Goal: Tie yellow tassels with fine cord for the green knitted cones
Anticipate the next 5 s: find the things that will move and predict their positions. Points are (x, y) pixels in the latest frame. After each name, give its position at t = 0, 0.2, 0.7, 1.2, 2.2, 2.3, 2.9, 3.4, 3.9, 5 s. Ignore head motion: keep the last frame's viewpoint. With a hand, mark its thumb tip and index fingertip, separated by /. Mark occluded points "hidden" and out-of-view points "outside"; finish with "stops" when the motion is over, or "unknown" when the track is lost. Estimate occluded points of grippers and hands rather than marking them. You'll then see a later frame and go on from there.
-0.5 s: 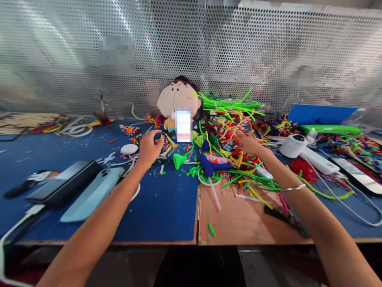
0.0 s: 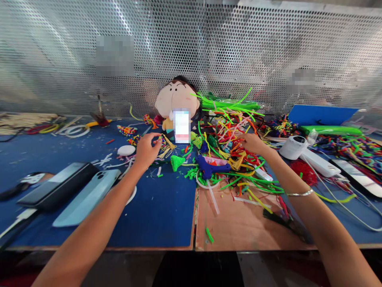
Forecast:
yellow tassel with cord loop: hidden hidden hidden (240, 155) (185, 181) (190, 186) (200, 187) (194, 206) (192, 213) (191, 198)
left hand: (159, 140)/(162, 136) (160, 140)/(162, 136) (159, 141)/(163, 136) (162, 143)/(167, 137) (177, 160)/(184, 152) (176, 161)/(183, 152) (187, 171)/(190, 167) (187, 177)/(189, 167) (189, 188)/(194, 173) (193, 177)/(199, 158)
right hand: (240, 144)/(236, 140) (232, 140)/(231, 136) (247, 129)/(242, 129) (238, 141)/(231, 137) (183, 174)/(179, 168) (184, 176)/(180, 168) (194, 179)/(190, 167) (187, 187)/(188, 181) (187, 192)/(190, 192) (191, 178)/(196, 175)

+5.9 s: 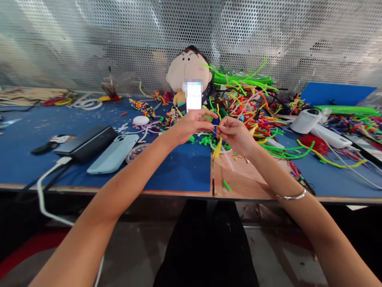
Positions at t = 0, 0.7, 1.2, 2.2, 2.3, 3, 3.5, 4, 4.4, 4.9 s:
yellow tassel with cord loop: (218, 148) (213, 149) (213, 149) (212, 148) (211, 147) (204, 145) (201, 142) (197, 139) (202, 147) (204, 146)
left hand: (214, 128)/(217, 118) (211, 132)/(215, 122) (212, 132)/(213, 125) (218, 123)/(218, 126) (218, 124)/(217, 126) (217, 128)/(217, 130) (213, 133)/(212, 134) (213, 122)/(211, 125) (217, 125)/(214, 127) (213, 130)/(213, 131)
right hand: (219, 128)/(223, 129) (216, 131)/(222, 132) (218, 128)/(224, 131) (223, 123)/(222, 125) (221, 125)/(219, 128) (221, 127)/(219, 130) (219, 135)/(216, 134) (220, 129)/(225, 136) (216, 127)/(218, 132) (219, 133)/(219, 137)

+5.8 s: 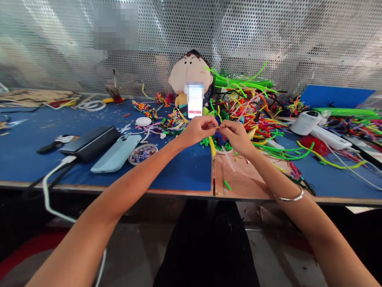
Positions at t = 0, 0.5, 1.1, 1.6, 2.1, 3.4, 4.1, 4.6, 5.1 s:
yellow tassel with cord loop: (213, 147) (207, 145) (206, 146) (213, 148) (209, 148) (205, 144) (196, 151) (202, 156) (202, 156)
left hand: (215, 130)/(215, 131) (214, 133)/(213, 131) (213, 135)/(212, 134) (218, 130)/(217, 130) (216, 132)/(215, 132) (218, 130)/(216, 129) (215, 138)/(213, 138) (216, 136)/(207, 137) (218, 135)/(208, 136)
right hand: (222, 130)/(222, 136) (220, 134)/(221, 138) (218, 137)/(221, 140) (222, 129)/(223, 134) (221, 132)/(222, 137) (219, 129)/(217, 129) (219, 136)/(219, 138) (220, 133)/(220, 140) (219, 133)/(217, 130)

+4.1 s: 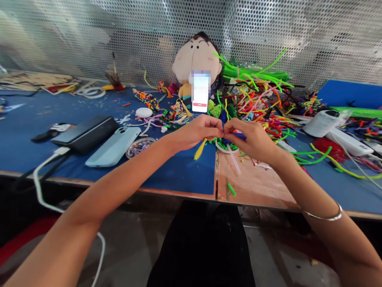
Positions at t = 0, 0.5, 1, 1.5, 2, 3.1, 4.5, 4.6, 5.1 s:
yellow tassel with cord loop: (199, 151) (205, 157) (206, 158) (200, 159) (204, 161) (196, 146) (204, 152) (204, 154) (209, 159)
left hand: (222, 137)/(219, 137) (223, 135)/(213, 135) (225, 135)/(214, 135) (222, 139)/(221, 139) (226, 137)/(214, 136) (213, 116)/(211, 119) (232, 136)/(240, 133) (233, 136)/(242, 132) (227, 125)/(233, 133)
right hand: (226, 135)/(226, 137) (228, 132)/(228, 140) (227, 132)/(225, 129) (226, 138)/(228, 143) (229, 138)/(233, 142) (270, 128)/(270, 136) (258, 129)/(261, 135) (260, 119)/(262, 123) (238, 114)/(243, 118)

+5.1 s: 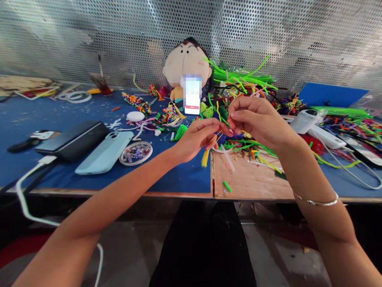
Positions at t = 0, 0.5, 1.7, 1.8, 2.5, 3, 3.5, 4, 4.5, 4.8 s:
yellow tassel with cord loop: (205, 158) (201, 154) (211, 151) (212, 152) (212, 152) (203, 149) stops
left hand: (220, 126)/(227, 133) (218, 128)/(218, 120) (215, 124)/(217, 124) (213, 122)/(216, 124) (200, 110)/(199, 107) (198, 113)/(200, 110) (192, 112)/(192, 108) (188, 111)/(189, 108) (188, 112)/(189, 109) (193, 112)/(191, 108)
right hand: (230, 116)/(234, 119) (224, 121)/(227, 124) (219, 132)/(215, 129) (219, 132)/(216, 131) (228, 125)/(224, 123) (246, 119)/(246, 107) (252, 108)/(246, 110) (249, 110)/(239, 112) (248, 111)/(238, 113) (246, 110)/(236, 119)

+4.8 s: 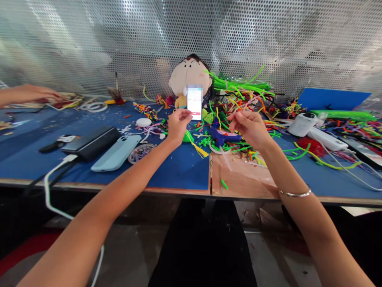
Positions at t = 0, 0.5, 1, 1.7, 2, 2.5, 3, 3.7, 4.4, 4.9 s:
left hand: (192, 117)/(191, 113) (218, 126)/(217, 120) (227, 123)/(225, 113) (219, 123)/(215, 113) (219, 126)/(218, 117) (220, 129)/(222, 119) (221, 134)/(224, 123) (214, 138)/(214, 126) (215, 128)/(213, 124) (215, 129)/(217, 123)
right hand: (236, 113)/(229, 121) (226, 119)/(227, 131) (224, 122)/(225, 132) (216, 131)/(216, 138) (218, 126)/(222, 141) (215, 131)/(220, 143) (215, 135)/(220, 143) (210, 134)/(218, 140) (216, 129)/(219, 131) (218, 128)/(221, 130)

